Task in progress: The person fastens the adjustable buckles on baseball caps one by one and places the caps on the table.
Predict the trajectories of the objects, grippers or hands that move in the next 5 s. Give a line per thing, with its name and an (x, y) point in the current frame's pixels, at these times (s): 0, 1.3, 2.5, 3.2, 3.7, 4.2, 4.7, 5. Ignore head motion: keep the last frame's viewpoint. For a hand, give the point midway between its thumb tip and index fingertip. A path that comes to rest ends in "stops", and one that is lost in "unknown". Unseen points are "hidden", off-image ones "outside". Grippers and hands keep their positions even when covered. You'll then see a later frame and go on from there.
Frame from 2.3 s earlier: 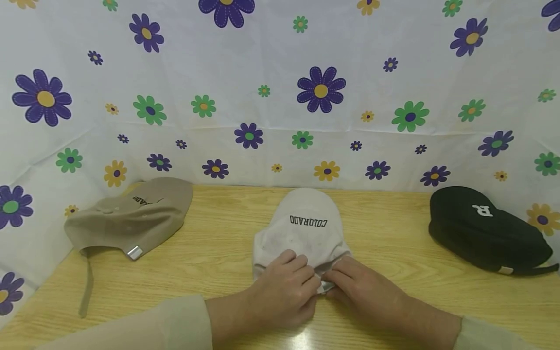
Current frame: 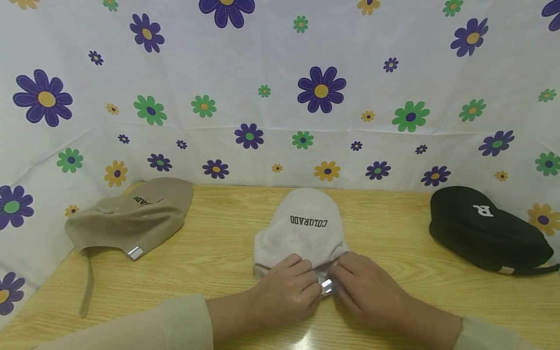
right hand: (320, 272) (321, 280) (322, 277) (319, 276) (315, 283) (314, 282) (315, 282) (318, 283)

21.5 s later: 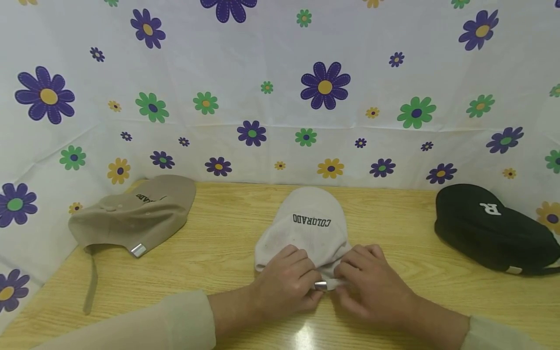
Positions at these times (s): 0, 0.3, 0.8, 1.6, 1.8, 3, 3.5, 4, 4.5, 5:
right hand: (324, 277) (321, 277) (324, 279) (329, 279) (330, 279) (337, 280) (335, 275) (315, 274) stops

